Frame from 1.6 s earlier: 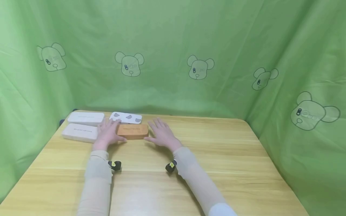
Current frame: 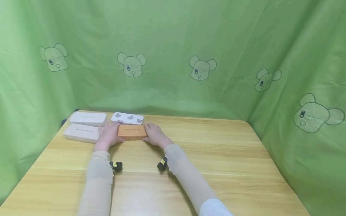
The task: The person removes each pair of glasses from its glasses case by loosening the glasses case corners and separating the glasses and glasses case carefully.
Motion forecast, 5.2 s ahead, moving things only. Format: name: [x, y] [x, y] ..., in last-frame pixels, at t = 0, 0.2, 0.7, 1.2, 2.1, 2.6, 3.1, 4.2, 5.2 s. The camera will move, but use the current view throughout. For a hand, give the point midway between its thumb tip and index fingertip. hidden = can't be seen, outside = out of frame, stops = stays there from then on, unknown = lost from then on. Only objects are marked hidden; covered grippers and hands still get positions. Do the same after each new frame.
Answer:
orange glasses case: [132, 132] [133, 132] [135, 132] [140, 130] [152, 130] [161, 131] [170, 133] [188, 138] [203, 141]
left hand: [132, 131] [132, 131] [135, 131] [140, 130] [152, 129] [160, 131] [168, 132] [184, 138] [199, 141]

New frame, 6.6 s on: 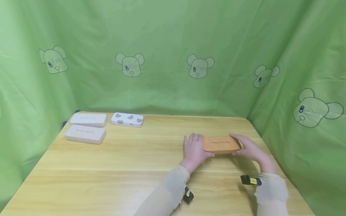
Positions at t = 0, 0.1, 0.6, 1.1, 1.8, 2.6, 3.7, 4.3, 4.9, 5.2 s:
orange glasses case: [222, 145] [223, 144] [226, 146] [228, 147] [232, 149] [235, 150] [232, 149] stops
left hand: [216, 144] [217, 144] [220, 145] [222, 147] [226, 148] [230, 148] stops
right hand: [238, 143] [239, 144] [241, 145] [244, 147] [248, 149] [251, 150] [243, 149] stops

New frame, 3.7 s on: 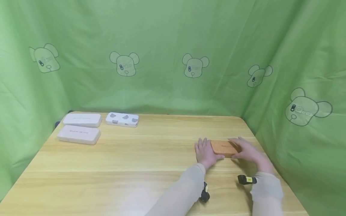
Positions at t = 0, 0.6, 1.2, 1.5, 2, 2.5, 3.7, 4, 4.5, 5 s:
right hand: [237, 148] [235, 147] [236, 147] [237, 147] [237, 144] [238, 142] [239, 139] [238, 137] [239, 135] [242, 137]

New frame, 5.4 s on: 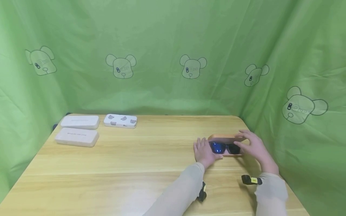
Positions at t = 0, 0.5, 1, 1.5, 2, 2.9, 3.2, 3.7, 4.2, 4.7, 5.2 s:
black sunglasses with blue lenses: [227, 148] [227, 148] [226, 148] [225, 148] [225, 147] [228, 146] [229, 146] [231, 145] [232, 146] [234, 148] [236, 152]
right hand: [243, 138] [238, 142] [235, 144] stops

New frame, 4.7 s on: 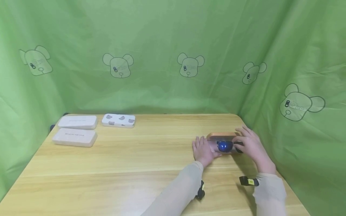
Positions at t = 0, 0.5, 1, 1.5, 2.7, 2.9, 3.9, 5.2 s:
black sunglasses with blue lenses: [232, 146] [235, 150] [236, 154] [236, 157] [234, 162] stops
right hand: [241, 143] [244, 147] [244, 150] [245, 154] [242, 159] [242, 158] [242, 147] [237, 131]

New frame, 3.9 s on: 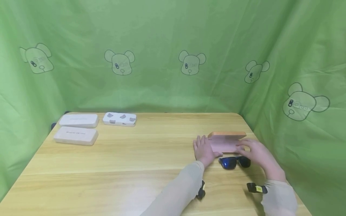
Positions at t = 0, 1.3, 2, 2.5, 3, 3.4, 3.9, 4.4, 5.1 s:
right hand: [244, 146] [238, 131] [235, 129] [235, 129] [235, 132] [235, 134] [235, 137] stops

